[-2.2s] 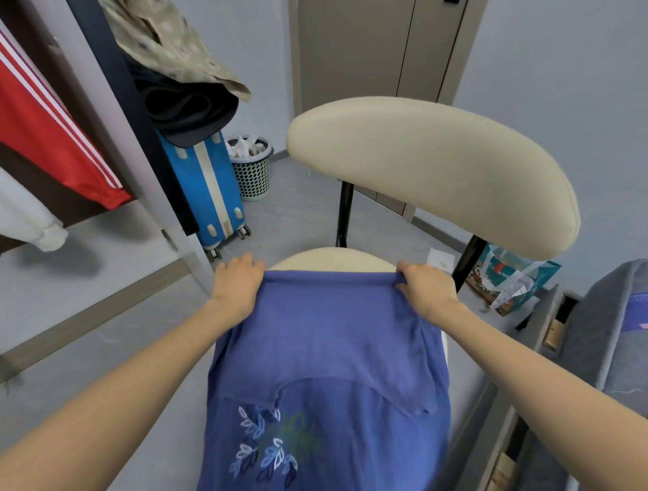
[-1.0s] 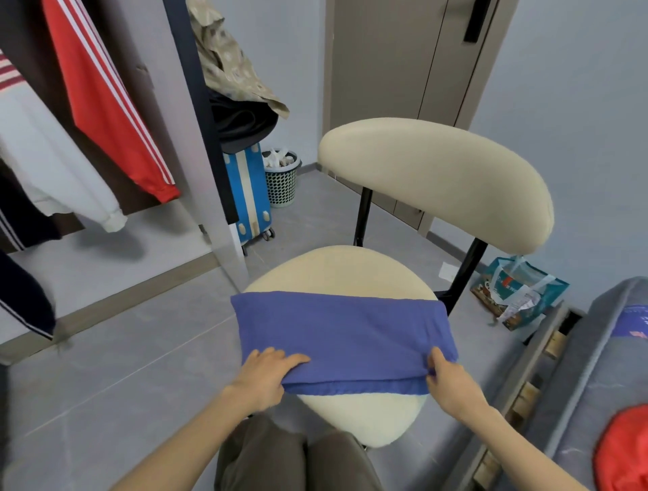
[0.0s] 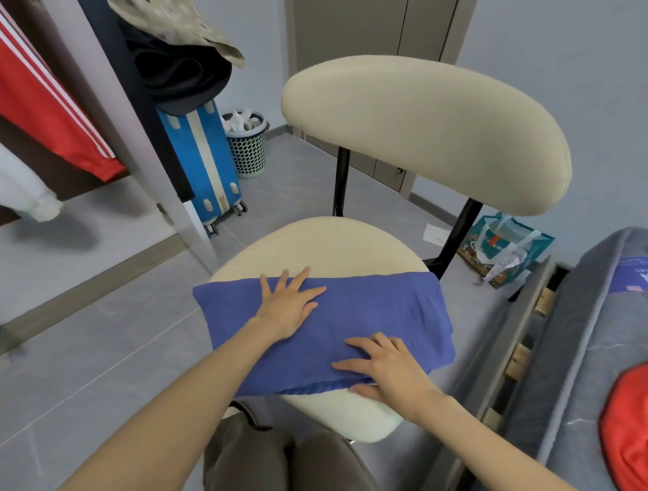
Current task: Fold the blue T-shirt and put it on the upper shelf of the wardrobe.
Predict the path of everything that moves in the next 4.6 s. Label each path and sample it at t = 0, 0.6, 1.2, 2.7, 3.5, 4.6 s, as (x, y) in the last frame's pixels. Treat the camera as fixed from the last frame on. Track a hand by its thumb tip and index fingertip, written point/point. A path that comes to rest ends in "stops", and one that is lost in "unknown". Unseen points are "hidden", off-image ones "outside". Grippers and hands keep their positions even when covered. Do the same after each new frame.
blue T-shirt: (332, 329) (351, 350) (359, 352) (332, 206) (360, 330) (336, 319)
left hand: (314, 300)/(323, 282) (327, 317)/(330, 309) (360, 283)/(358, 288) (279, 197)/(247, 207) (318, 295)/(315, 295) (291, 288)/(298, 298)
right hand: (346, 395)/(329, 366) (420, 321)/(406, 320) (410, 312)/(413, 309) (425, 184)/(413, 185) (411, 301)/(408, 305) (371, 287)/(370, 302)

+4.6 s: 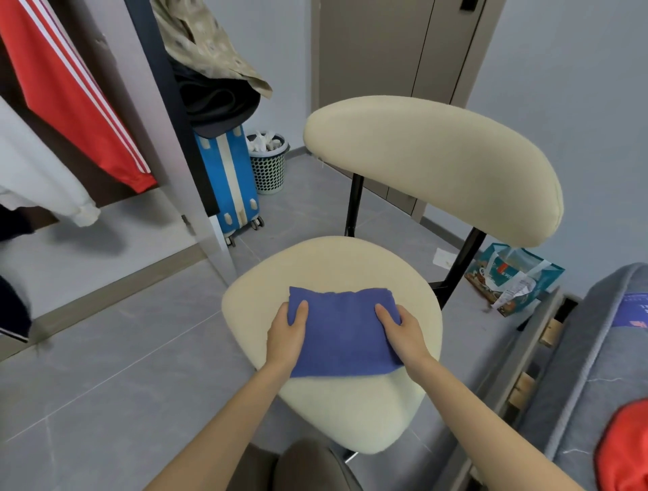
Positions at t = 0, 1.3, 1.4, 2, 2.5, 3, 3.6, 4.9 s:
blue T-shirt: (342, 332) hidden hidden hidden hidden hidden outside hidden
right hand: (377, 304)/(375, 319) outside unknown

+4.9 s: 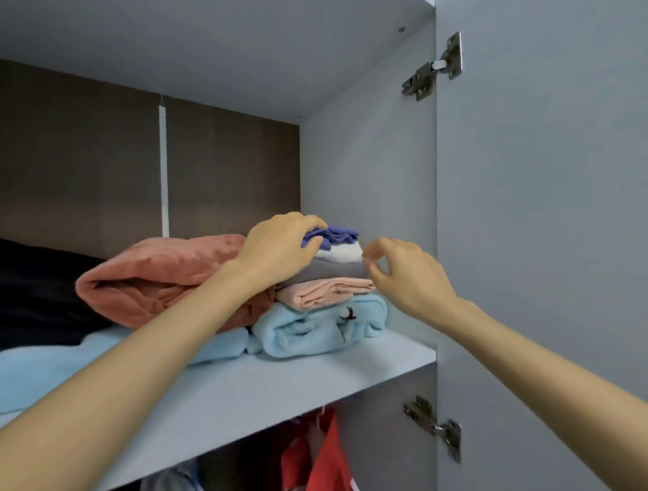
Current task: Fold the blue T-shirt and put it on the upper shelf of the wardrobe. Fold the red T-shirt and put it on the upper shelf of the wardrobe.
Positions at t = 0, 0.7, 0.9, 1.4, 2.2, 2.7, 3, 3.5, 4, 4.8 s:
blue T-shirt: (331, 237) (314, 234) stops
left hand: (321, 233)/(328, 220) outside unknown
right hand: (371, 255)/(366, 250) outside unknown

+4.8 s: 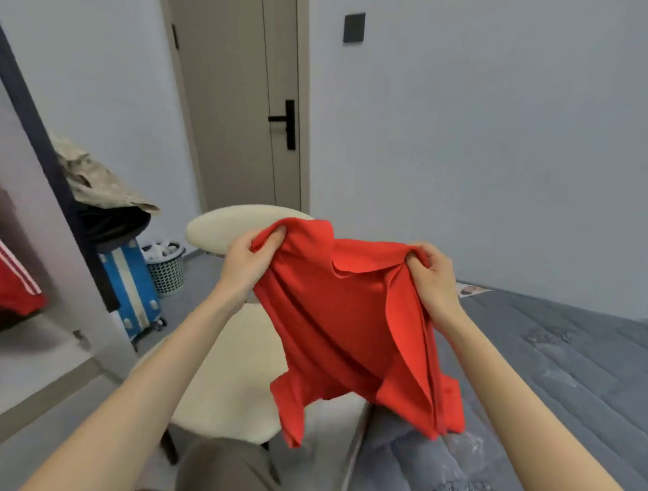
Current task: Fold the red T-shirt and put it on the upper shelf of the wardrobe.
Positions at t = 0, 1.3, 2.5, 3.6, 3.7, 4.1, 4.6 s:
red polo T-shirt: (354, 324) (191, 316) (215, 332) (252, 331) (256, 330) (252, 342) (224, 354)
left hand: (284, 225)/(289, 234) (141, 192)/(137, 207) (177, 248)/(168, 251) (195, 318)/(182, 258) (207, 295)/(191, 262) (201, 301)/(200, 309) (165, 253)/(172, 250)
right hand: (405, 256)/(393, 249) (196, 164)/(182, 179) (208, 190)/(202, 201) (203, 192)/(187, 190) (203, 187)/(189, 191) (253, 203)/(241, 205) (190, 295)/(186, 282)

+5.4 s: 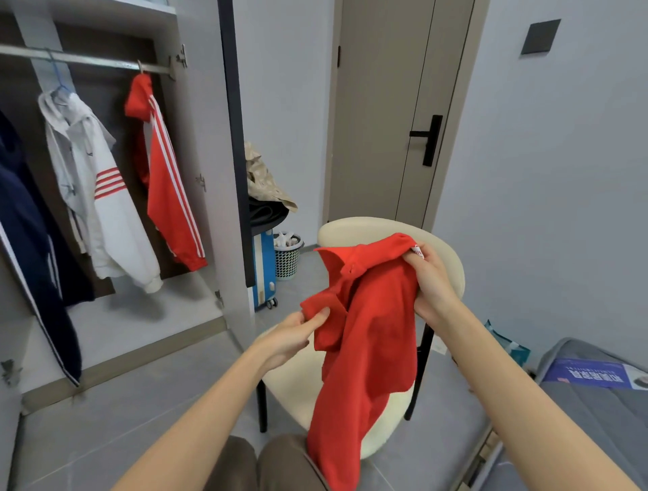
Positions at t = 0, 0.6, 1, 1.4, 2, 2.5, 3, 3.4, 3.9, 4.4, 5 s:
red polo T-shirt: (362, 339) (285, 357) (308, 360) (310, 356) (298, 360) (295, 358) (302, 355) (285, 363) (285, 361) (324, 302) (336, 232)
left hand: (331, 310)/(335, 311) (296, 259)/(290, 261) (287, 252)/(282, 258) (267, 254)/(263, 259) (268, 244)/(263, 251) (267, 244)/(262, 251) (257, 251)/(252, 259) (244, 256)/(241, 263) (265, 246)/(265, 249) (234, 154)/(239, 162) outside
right hand: (395, 247)/(394, 245) (338, 283)/(341, 270) (335, 305)/(332, 316) (360, 278)/(354, 286) (347, 320)/(351, 319) (335, 323)/(326, 324) (357, 293)/(357, 273) (352, 312)/(355, 297) (320, 345)/(312, 325) (382, 175)/(380, 179) outside

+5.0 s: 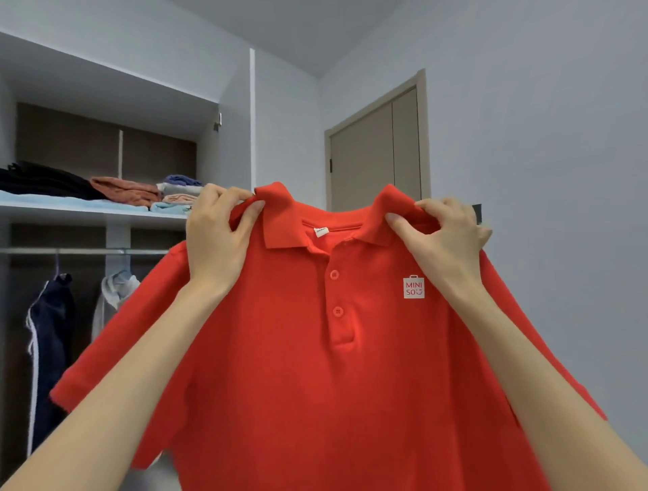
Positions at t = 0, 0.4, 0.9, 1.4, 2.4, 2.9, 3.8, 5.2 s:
red polo T-shirt: (329, 375) outside outside outside outside outside outside outside
left hand: (259, 198)/(252, 199) (278, 354)/(275, 356) (288, 437)/(286, 442) (304, 474)/(301, 477) outside outside outside outside
right hand: (388, 209)/(398, 207) (376, 364)/(385, 361) (364, 444)/(370, 446) (365, 476)/(371, 480) outside outside outside outside

